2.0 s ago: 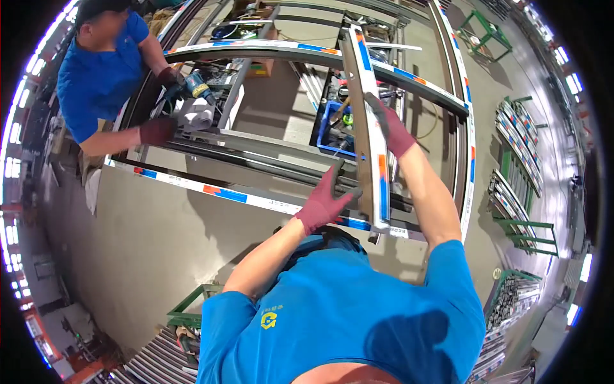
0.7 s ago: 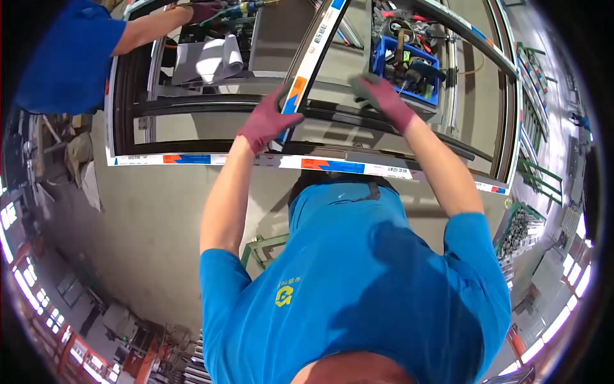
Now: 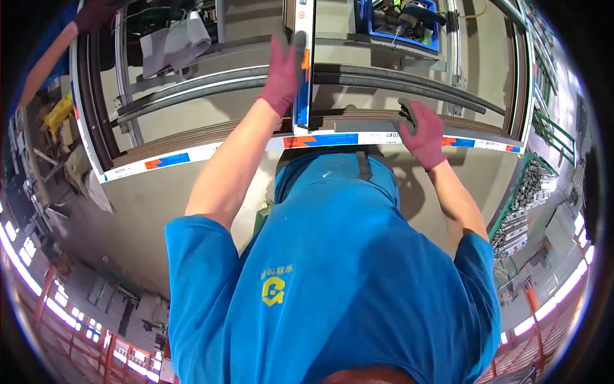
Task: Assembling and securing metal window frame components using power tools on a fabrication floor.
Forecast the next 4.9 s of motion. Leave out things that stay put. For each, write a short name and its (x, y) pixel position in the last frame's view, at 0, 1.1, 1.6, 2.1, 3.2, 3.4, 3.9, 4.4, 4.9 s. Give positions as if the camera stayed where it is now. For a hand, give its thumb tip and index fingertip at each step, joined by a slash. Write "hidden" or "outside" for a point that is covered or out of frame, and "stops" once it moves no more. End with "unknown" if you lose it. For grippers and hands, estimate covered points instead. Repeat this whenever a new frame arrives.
short metal crossbar with printed film: (303, 40) (322, 29) (335, 41) stops
large metal window frame: (302, 43) (311, 41) outside stops
green cordless drill: hidden hidden (289, 285) (289, 285) (289, 285) (289, 285) (292, 299) (305, 271) (299, 243)
blue screw: hidden hidden hidden hidden hidden (304, 267) (339, 263) (355, 238) (337, 198)
left hand: (308, 60)/(291, 33) (342, 53)/(305, 50) (322, 92)/(313, 97) (328, 57)/(326, 46) (294, 266)/(298, 272) (304, 267)/(310, 265) (335, 267)/(333, 264) (352, 238)/(354, 241) (331, 196)/(339, 204)
right hand: (400, 126)/(406, 103) (398, 110)/(408, 96) (310, 223)/(319, 223) (310, 259)/(310, 262) (294, 279)/(294, 270) (287, 270)/(294, 276) (286, 298)/(293, 297) (291, 278)/(305, 271) (285, 245)/(296, 244)

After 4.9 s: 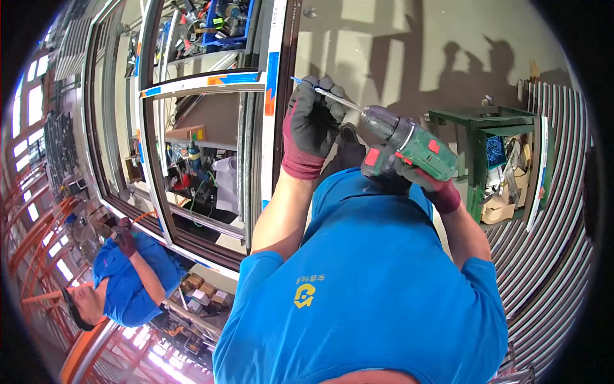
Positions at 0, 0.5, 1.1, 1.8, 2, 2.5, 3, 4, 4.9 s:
green cordless drill: (409, 143) (396, 140) (374, 105) (351, 110) (351, 110) (348, 110) (346, 106) (370, 122) (372, 131)
blue screw: (301, 83) (301, 80) (289, 83) (276, 91) (276, 91) (274, 91) (277, 85) hidden hidden
left hand: (297, 88)/(310, 80) (308, 88)/(318, 85) (239, 101)/(243, 98) (248, 86)/(252, 87) (247, 86)/(251, 85) (247, 90)/(249, 91) (247, 90)/(252, 91) (234, 116)/(233, 109) (287, 106)/(282, 94)
right hand: (402, 161)/(404, 146) (396, 154)/(395, 118) (382, 122)/(372, 105) (358, 128)/(357, 107) (360, 125)/(354, 109) (355, 131)/(352, 101) (360, 125)/(343, 92) (376, 140)/(365, 110) (377, 151)/(366, 124)

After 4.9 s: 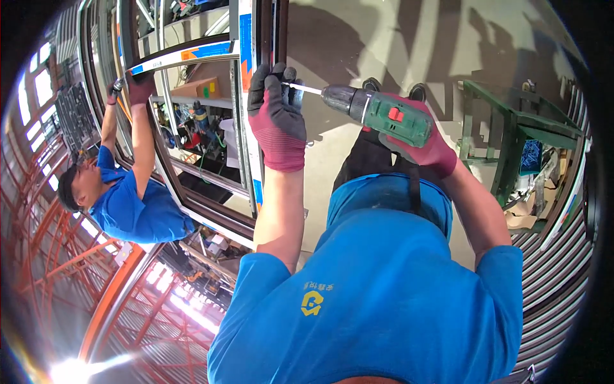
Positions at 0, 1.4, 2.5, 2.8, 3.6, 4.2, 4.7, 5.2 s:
green cordless drill: (382, 113) (374, 60) (355, 64) (346, 60) (524, 195) (526, 181) hidden hidden
blue screw: (280, 83) (273, 42) (266, 45) (262, 45) hidden hidden hidden hidden
left hand: (269, 80)/(264, 64) (295, 46)/(291, 32) (250, 6)/(229, 14) (243, 11)/(216, 16) (216, 6)/(221, 8) outside/(241, 7) (251, 8)/(267, 21) (281, 9)/(268, 10)
right hand: (384, 140)/(373, 104) (379, 82)/(370, 68) (365, 84)/(348, 48) (354, 73)/(340, 43) (511, 203)/(536, 195) (527, 199)/(541, 192) unknown

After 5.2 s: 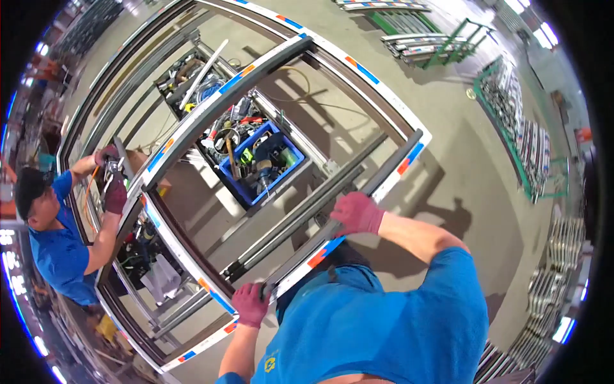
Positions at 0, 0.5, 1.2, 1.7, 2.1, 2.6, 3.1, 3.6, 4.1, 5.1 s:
large metal window frame: (182, 168) (182, 168) (182, 168) (182, 168) (182, 168) (182, 168) (182, 168) (182, 168) (182, 168) (204, 178)
long gray glazing strip: (341, 217) (320, 191) (322, 206) (313, 214) (306, 214) (285, 236) (297, 234) (279, 227) (225, 224) (230, 217)
long gray glazing strip: (221, 104) (221, 104) (221, 104) (213, 115) (222, 146) (247, 226) (281, 231) (265, 226) (209, 228) (218, 210)
left hand: (268, 292)/(262, 284) (297, 254)/(281, 248) (302, 256)/(290, 246) (302, 250)/(290, 241) (301, 246)/(287, 237) (293, 237)/(284, 223) (290, 229)/(279, 219) (272, 224)/(253, 212) (273, 266)/(256, 266) (256, 271)/(247, 274)
right hand: (336, 234)/(337, 216) (317, 197)/(321, 185) (245, 101)/(229, 93) (242, 96)/(231, 95) (276, 122)/(260, 113) (340, 181)/(324, 176) (376, 209)/(357, 199) (339, 201)/(320, 183) (218, 216)/(219, 211) (386, 137)/(377, 115)

